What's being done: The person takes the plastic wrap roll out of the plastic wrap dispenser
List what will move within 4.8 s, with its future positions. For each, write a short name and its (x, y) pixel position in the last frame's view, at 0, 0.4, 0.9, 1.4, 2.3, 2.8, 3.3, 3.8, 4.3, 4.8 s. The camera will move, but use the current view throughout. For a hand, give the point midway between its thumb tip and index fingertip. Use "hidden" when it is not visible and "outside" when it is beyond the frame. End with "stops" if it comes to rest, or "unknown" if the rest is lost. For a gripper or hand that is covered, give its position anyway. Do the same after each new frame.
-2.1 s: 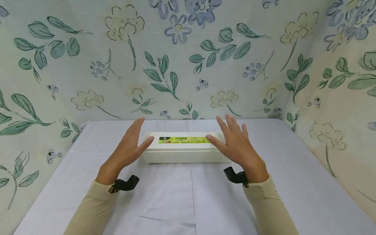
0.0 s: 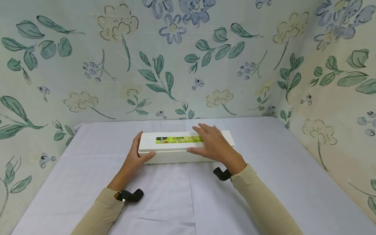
white dispenser lid with yellow-green label: (186, 141) (186, 141) (186, 141) (186, 141) (187, 141) (187, 141) (187, 141) (188, 139) (192, 138) (197, 136)
right hand: (193, 139) (190, 140) (189, 143) (188, 143) (187, 144) (188, 144) (187, 143) (188, 142) (192, 141) (196, 139)

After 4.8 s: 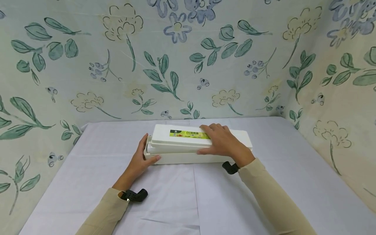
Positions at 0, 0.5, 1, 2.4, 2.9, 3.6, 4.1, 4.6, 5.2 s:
white dispenser lid with yellow-green label: (201, 137) (208, 136) (214, 135) (230, 134) (234, 134) (239, 133) (244, 131) (250, 130) (255, 130)
right hand: (201, 140) (208, 138) (213, 138) (230, 135) (234, 135) (238, 134) (243, 132) (248, 130) (253, 130)

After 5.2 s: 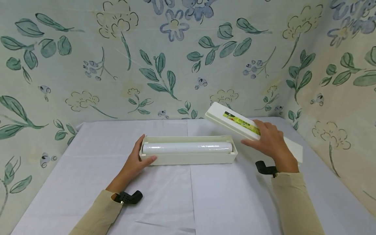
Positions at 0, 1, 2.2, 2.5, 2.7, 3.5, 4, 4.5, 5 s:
white dispenser lid with yellow-green label: (253, 131) (259, 132) (266, 134) (268, 135) (269, 136) (275, 137) (279, 138) (283, 140) (285, 142)
right hand: (251, 131) (256, 130) (262, 132) (264, 133) (264, 133) (270, 135) unknown

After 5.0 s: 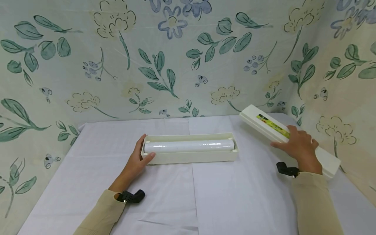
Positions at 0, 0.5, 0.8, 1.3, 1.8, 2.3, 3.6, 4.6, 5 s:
white dispenser lid with yellow-green label: (288, 138) (289, 140) (289, 142) (290, 144) (290, 146) stops
right hand: (283, 136) (285, 138) (286, 140) (287, 142) (287, 144) (287, 145) (287, 145) (281, 141) (278, 138)

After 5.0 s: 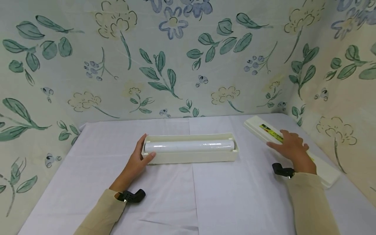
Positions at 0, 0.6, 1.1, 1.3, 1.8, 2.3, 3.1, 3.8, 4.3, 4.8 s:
right hand: (278, 138) (272, 132) (263, 132) (259, 131) (249, 128) (240, 126) (226, 131) (216, 140) (214, 142) (215, 143)

